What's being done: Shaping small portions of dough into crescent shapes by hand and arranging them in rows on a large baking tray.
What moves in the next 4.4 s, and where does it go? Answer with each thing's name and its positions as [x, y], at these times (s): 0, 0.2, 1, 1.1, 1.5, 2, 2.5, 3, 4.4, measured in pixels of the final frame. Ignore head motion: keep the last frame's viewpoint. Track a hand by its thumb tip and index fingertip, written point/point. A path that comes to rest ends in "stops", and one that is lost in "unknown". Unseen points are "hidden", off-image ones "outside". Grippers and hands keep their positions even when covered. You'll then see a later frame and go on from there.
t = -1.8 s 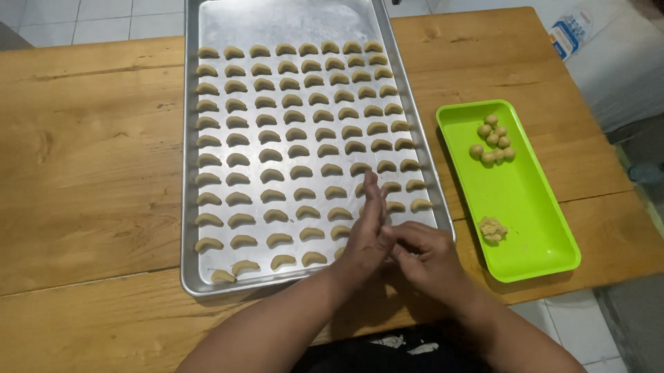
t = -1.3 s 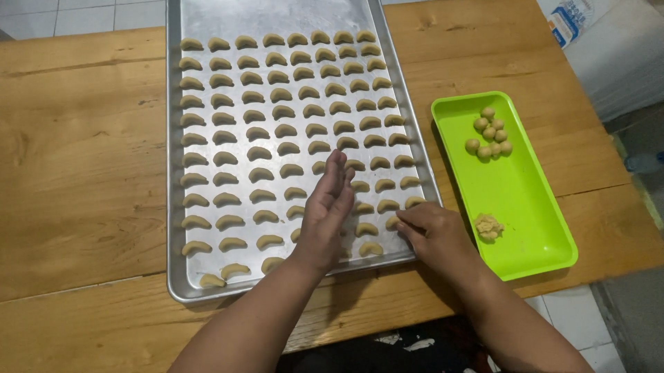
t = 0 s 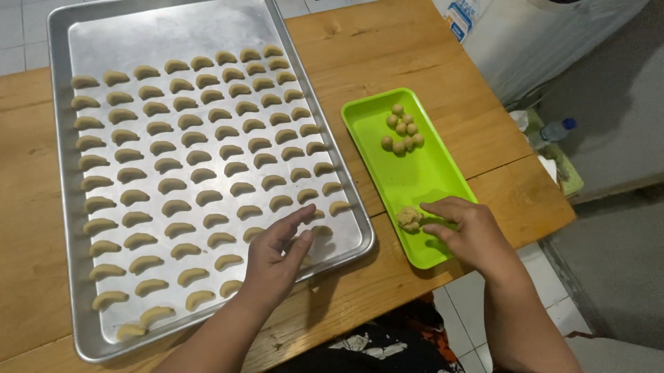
crescent-shaped dough piece: hidden hidden [436, 210] [413, 218] hidden hidden hidden hidden hidden
left hand: [309, 235]/[311, 207] [314, 234]/[316, 207] [315, 234]/[312, 202] [309, 223]/[312, 195] [305, 215]/[333, 207] [259, 217]/[298, 211] [247, 234]/[311, 200] [249, 334]/[282, 215] [250, 225]/[325, 198]
right hand: [425, 225]/[420, 205] [415, 234]/[408, 209] [434, 223]/[426, 205] [429, 231]/[411, 213] [325, 290]/[305, 262] [266, 353]/[246, 244] [289, 272]/[315, 185] [287, 321]/[292, 209] [263, 281]/[307, 189]

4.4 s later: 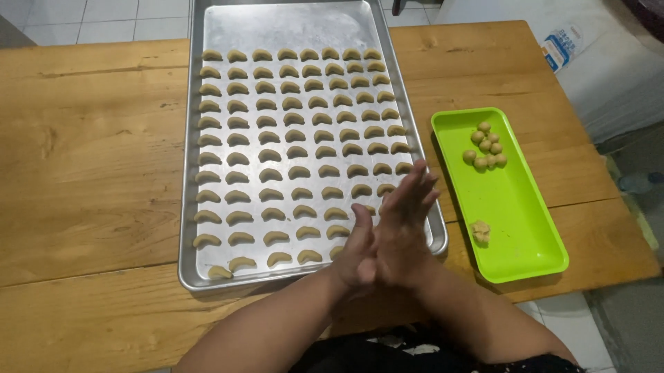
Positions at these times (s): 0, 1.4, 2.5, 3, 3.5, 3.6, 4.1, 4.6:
left hand: [353, 200]/[416, 193] [336, 200]/[411, 167] [326, 193]/[404, 185] [329, 198]/[400, 171] [354, 211]/[414, 174] [356, 211]/[399, 198] [337, 196]/[413, 189] [342, 201]/[408, 189]
right hand: [350, 255]/[408, 180] [374, 264]/[400, 178] [376, 296]/[386, 192] [370, 267]/[379, 185] [378, 273]/[408, 178] [355, 329]/[366, 222] [350, 313]/[367, 221] [373, 259]/[416, 169]

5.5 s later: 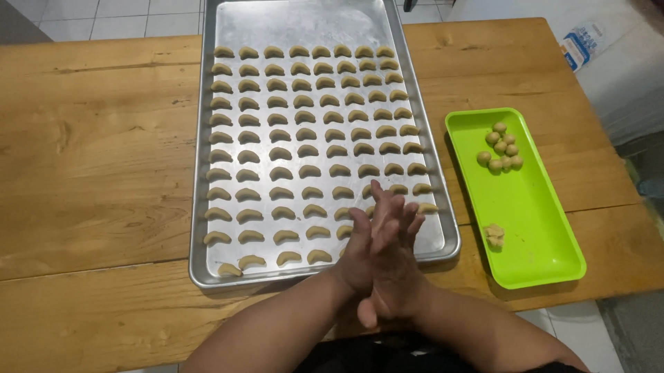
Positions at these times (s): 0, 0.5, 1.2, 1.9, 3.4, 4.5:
crescent-shaped dough piece: hidden hidden [396, 253] [421, 242] [410, 249] [410, 249]
left hand: [354, 221]/[407, 194] [353, 205]/[411, 186] [380, 211]/[386, 174] [384, 201]/[364, 160] [370, 200]/[372, 183] [413, 234]/[413, 215]
right hand: [366, 334]/[397, 224] [372, 270]/[414, 178] [399, 262]/[398, 241] [423, 247]/[422, 234] [447, 230]/[442, 219] [495, 243]/[490, 234]

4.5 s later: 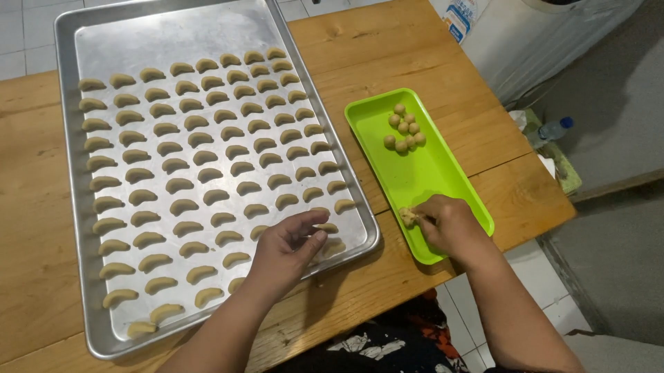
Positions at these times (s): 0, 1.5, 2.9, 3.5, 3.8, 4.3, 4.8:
left hand: [327, 235]/[326, 215] [318, 227]/[319, 199] [273, 211]/[331, 189] [235, 231]/[322, 189] [230, 227]/[307, 194] [244, 228]/[316, 190] [245, 215]/[314, 206]
right hand: [417, 219]/[411, 211] [418, 222]/[406, 205] [287, 263]/[300, 174] [290, 314]/[290, 203] [257, 330]/[273, 229] [287, 249]/[331, 164] [278, 327]/[276, 202]

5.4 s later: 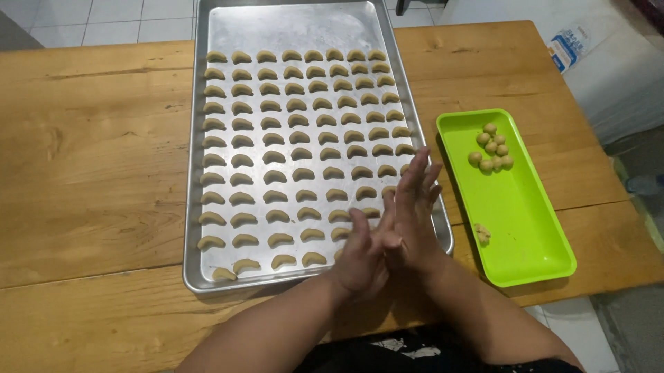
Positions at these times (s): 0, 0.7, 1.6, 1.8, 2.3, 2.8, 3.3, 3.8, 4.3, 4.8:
left hand: [329, 200]/[398, 189] [351, 203]/[403, 193] [327, 192]/[411, 180] [328, 196]/[399, 190] [348, 205]/[412, 184] [358, 206]/[413, 183] [339, 204]/[403, 190] [341, 205]/[409, 183] [343, 204]/[394, 188] [353, 195]/[418, 172]
right hand: [389, 246]/[418, 159] [391, 233]/[429, 168] [390, 257]/[408, 169] [351, 326]/[357, 237] [392, 254]/[425, 173] [368, 277]/[411, 186] [341, 333]/[363, 246] [372, 300]/[398, 211] [387, 223]/[431, 165] [373, 261]/[413, 173]

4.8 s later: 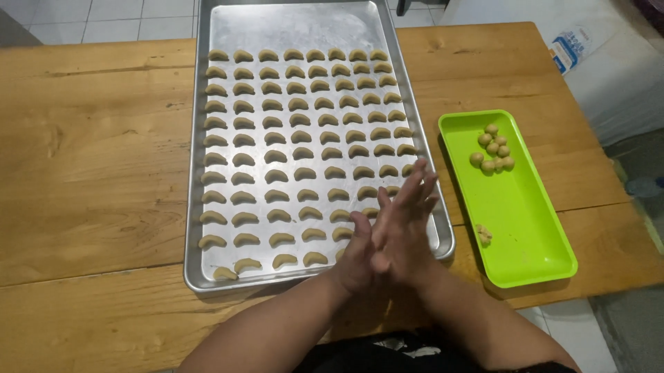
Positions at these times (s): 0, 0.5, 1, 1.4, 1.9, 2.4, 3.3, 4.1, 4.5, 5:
crescent-shaped dough piece: hidden hidden hidden hidden [378, 244] [397, 236] [423, 225] [430, 224] stops
left hand: [355, 196]/[419, 173] [343, 211]/[394, 184] [349, 212]/[415, 177] [345, 204]/[408, 181] [330, 198]/[386, 187] [408, 241]/[392, 187] [375, 210]/[353, 172] [391, 218]/[372, 179] [391, 216]/[385, 186] [391, 217]/[388, 189]
right hand: [374, 262]/[415, 174] [351, 323]/[375, 218] [375, 262]/[409, 175] [365, 262]/[406, 176] [374, 262]/[383, 231] [398, 259]/[395, 263] [423, 234]/[423, 224] [499, 237]/[497, 222] [478, 238]/[475, 225] [485, 238]/[483, 232]

